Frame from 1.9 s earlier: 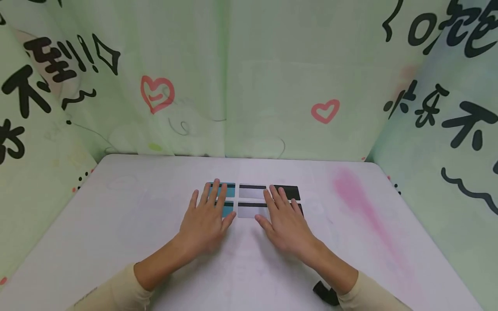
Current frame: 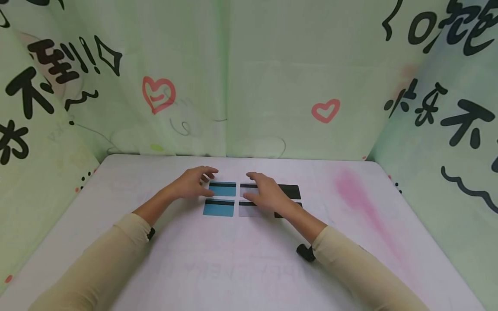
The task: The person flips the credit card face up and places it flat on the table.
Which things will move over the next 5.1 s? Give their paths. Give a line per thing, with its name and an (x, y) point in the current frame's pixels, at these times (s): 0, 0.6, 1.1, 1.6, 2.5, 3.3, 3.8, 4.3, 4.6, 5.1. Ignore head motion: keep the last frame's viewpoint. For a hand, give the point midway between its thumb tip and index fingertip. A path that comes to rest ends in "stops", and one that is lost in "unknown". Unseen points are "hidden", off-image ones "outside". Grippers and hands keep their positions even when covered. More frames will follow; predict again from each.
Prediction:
blue credit card: (223, 189) (223, 189) (223, 189) (223, 189) (222, 189) (223, 188) (223, 184) (227, 182) (231, 181) (235, 181)
right hand: (252, 184) (248, 182) (247, 183) (243, 184) (242, 185) (239, 186) (240, 182) (243, 179) (245, 177) (247, 175)

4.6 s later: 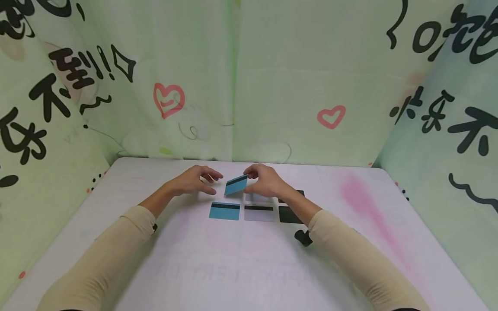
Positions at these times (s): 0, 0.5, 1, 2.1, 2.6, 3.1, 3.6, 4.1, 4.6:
right hand: (251, 181) (253, 179) (252, 176) (246, 181) (245, 186) (243, 187) stops

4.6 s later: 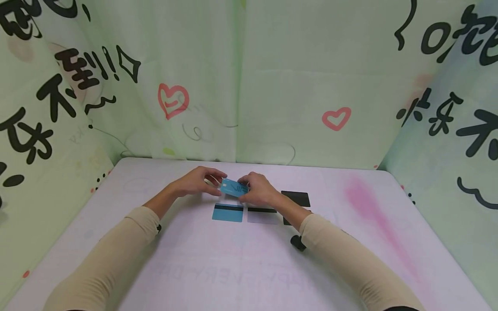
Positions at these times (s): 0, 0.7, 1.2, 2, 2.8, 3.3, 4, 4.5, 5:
left hand: (232, 185) (231, 186) (230, 187) (230, 191) (229, 191) (228, 189) (225, 189) (224, 196) (226, 204)
right hand: (245, 190) (245, 190) (247, 190) (247, 192) (247, 192) (248, 191) (247, 192) (245, 200) (244, 205)

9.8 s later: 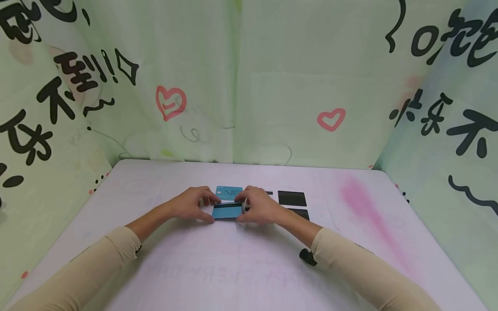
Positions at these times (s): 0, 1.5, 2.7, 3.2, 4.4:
blue credit card: (228, 211) (237, 207) (241, 207) (238, 206) (236, 203)
right hand: (243, 209) (247, 199) (245, 197) (243, 198) (243, 205)

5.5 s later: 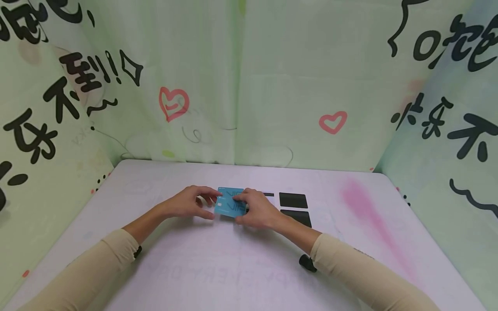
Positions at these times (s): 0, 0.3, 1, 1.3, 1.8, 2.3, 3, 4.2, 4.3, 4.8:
left hand: (226, 205) (226, 206) (225, 206) (224, 208) (224, 210) (224, 211) (226, 205) (256, 192) (258, 191) (260, 194)
right hand: (241, 207) (240, 207) (244, 208) (244, 209) (245, 211) (245, 211) (250, 207) (272, 195) (274, 195) (276, 195)

